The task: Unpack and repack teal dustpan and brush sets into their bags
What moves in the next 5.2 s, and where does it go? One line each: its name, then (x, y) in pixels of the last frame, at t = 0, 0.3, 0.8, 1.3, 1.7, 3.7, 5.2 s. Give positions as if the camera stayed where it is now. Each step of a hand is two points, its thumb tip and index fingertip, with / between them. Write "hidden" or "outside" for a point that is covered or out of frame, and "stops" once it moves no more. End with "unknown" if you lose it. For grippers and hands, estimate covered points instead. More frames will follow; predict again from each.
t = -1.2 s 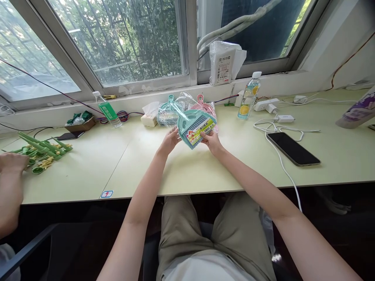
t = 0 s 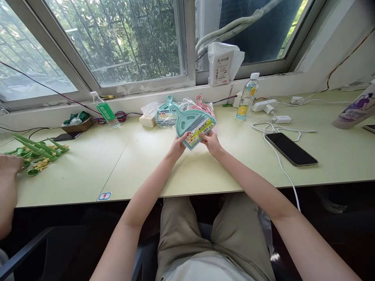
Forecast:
bagged teal dustpan and brush set: (194, 125) (196, 125) (195, 125) (197, 126) (194, 125) (183, 132) (196, 124)
left hand: (188, 132)/(189, 127) (189, 131)/(189, 125) (194, 137)/(189, 130) (194, 138)/(188, 130) (192, 138)/(187, 129) (180, 132)/(189, 129) (192, 136)/(188, 130)
right hand: (198, 132)/(201, 131) (200, 131)/(203, 130) (198, 132)/(202, 131) (210, 125)/(210, 127) (204, 127)/(206, 126) (194, 137)/(194, 132) (202, 130)/(205, 126)

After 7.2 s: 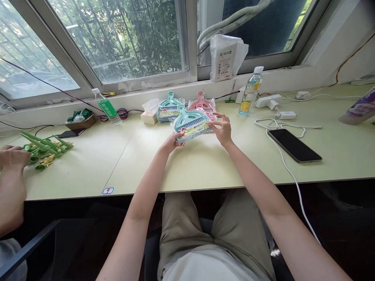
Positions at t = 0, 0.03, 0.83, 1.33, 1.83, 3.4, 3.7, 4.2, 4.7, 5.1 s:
bagged teal dustpan and brush set: (192, 124) (192, 124) (193, 126) (193, 125) (195, 124) (198, 125) (201, 125) (203, 120) (201, 108) (201, 109)
left hand: (185, 134)/(184, 133) (185, 134)/(184, 133) (190, 142)/(188, 135) (190, 144)/(189, 134) (190, 142)/(189, 132) (187, 134)/(185, 138) (190, 132)/(187, 133) (192, 127)/(190, 122) (190, 118)/(188, 112) (190, 118)/(187, 112)

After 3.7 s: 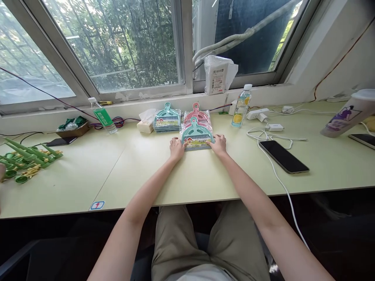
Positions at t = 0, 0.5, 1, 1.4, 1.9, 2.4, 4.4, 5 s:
bagged teal dustpan and brush set: (196, 136) (198, 130) (197, 118) (197, 119) (196, 120) (198, 121) (197, 117) (197, 111)
stack of bagged pink and green dustpan sets: (197, 118) (197, 118) (197, 118) (197, 118) (197, 118) (197, 118) (197, 115) (196, 107)
left hand: (186, 142)/(183, 144) (188, 137)/(186, 132) (186, 128)/(184, 122) (186, 128)/(183, 122) (182, 125)/(179, 121) (175, 131)/(172, 122) (193, 123)/(189, 119) (193, 119)/(185, 112)
right hand: (206, 141)/(211, 138) (207, 137)/(211, 128) (207, 127)/(210, 118) (205, 126)/(210, 118) (205, 127)/(211, 119) (191, 137)/(182, 134) (203, 119)/(204, 116) (200, 119)/(205, 108)

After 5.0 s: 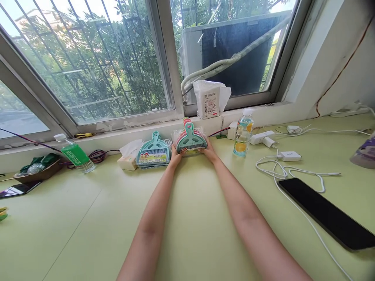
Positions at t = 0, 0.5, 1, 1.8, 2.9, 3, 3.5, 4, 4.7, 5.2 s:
teal dustpan: (154, 150) (154, 150) (154, 150) (154, 150) (172, 194) (174, 194) (186, 204) (189, 182) (182, 176) (188, 180)
small teal brush: (154, 151) (154, 151) (154, 151) (154, 151) (172, 196) (173, 196) (187, 205) (190, 182) (183, 177) (189, 180)
colorful paper label card: (154, 158) (154, 158) (154, 158) (154, 158) (174, 207) (176, 208) (195, 217) (194, 199) (187, 193) (195, 197)
clear plastic bag: (154, 152) (154, 152) (154, 152) (154, 152) (170, 198) (172, 199) (186, 211) (189, 189) (181, 187) (187, 193)
left hand: (187, 150)/(178, 141) (183, 143)/(177, 139) (181, 142)/(174, 139) (190, 151)/(184, 141) (195, 205)/(198, 205) (199, 210)/(204, 209) (168, 184)/(160, 173) (178, 187)/(180, 184) (174, 187)/(169, 172) (164, 177)/(172, 177)
right hand: (196, 149)/(201, 135) (197, 143)/(203, 133) (201, 140)/(206, 133) (209, 145)/(216, 140) (192, 180)/(190, 182) (192, 184)/(191, 185) (201, 184)/(202, 184) (210, 176)/(209, 172) (199, 183)/(199, 181) (199, 185)/(205, 180)

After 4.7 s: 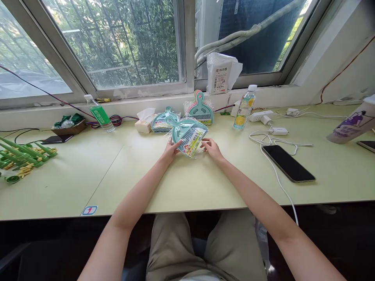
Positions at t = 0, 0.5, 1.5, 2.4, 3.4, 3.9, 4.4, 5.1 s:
teal dustpan: (189, 135) (193, 138) (196, 138) (197, 152) (192, 154) (188, 153) (193, 152) (210, 151)
small teal brush: (189, 136) (193, 139) (196, 138) (197, 152) (229, 143) (228, 149) (229, 151) (209, 151)
colorful paper label card: (193, 142) (198, 144) (205, 139) (290, 153) stops
clear plastic bag: (189, 137) (193, 141) (159, 140) stops
left hand: (183, 140)/(178, 132) (175, 134)/(181, 136) unknown
right hand: (201, 141)/(201, 141) (202, 140)/(206, 139) (209, 138)/(211, 135) (228, 133)/(221, 133) (236, 130)/(228, 137) (223, 138)/(227, 141) (223, 144)/(227, 145) (203, 149)/(204, 148)

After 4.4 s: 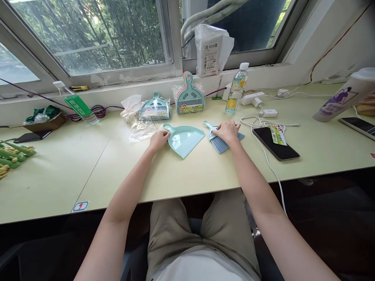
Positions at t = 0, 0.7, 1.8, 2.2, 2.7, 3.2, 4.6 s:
teal dustpan: (185, 140) (201, 138) (201, 140) (202, 141) (199, 142) (199, 138) (184, 132)
small teal brush: (220, 137) (200, 138) (200, 141) (201, 142) (199, 143) (198, 141) (184, 132)
left hand: (170, 133)/(167, 141) (182, 140)/(184, 136) (180, 142)/(186, 141) (179, 141)/(185, 141) (180, 135)/(184, 135) (191, 137)/(191, 130) (179, 134)/(176, 128)
right hand: (214, 130)/(217, 130) (194, 136)/(195, 135) (191, 140)/(190, 137) (191, 140)/(190, 138) (190, 139)/(189, 132) (191, 132)/(190, 125) (249, 127)/(249, 124)

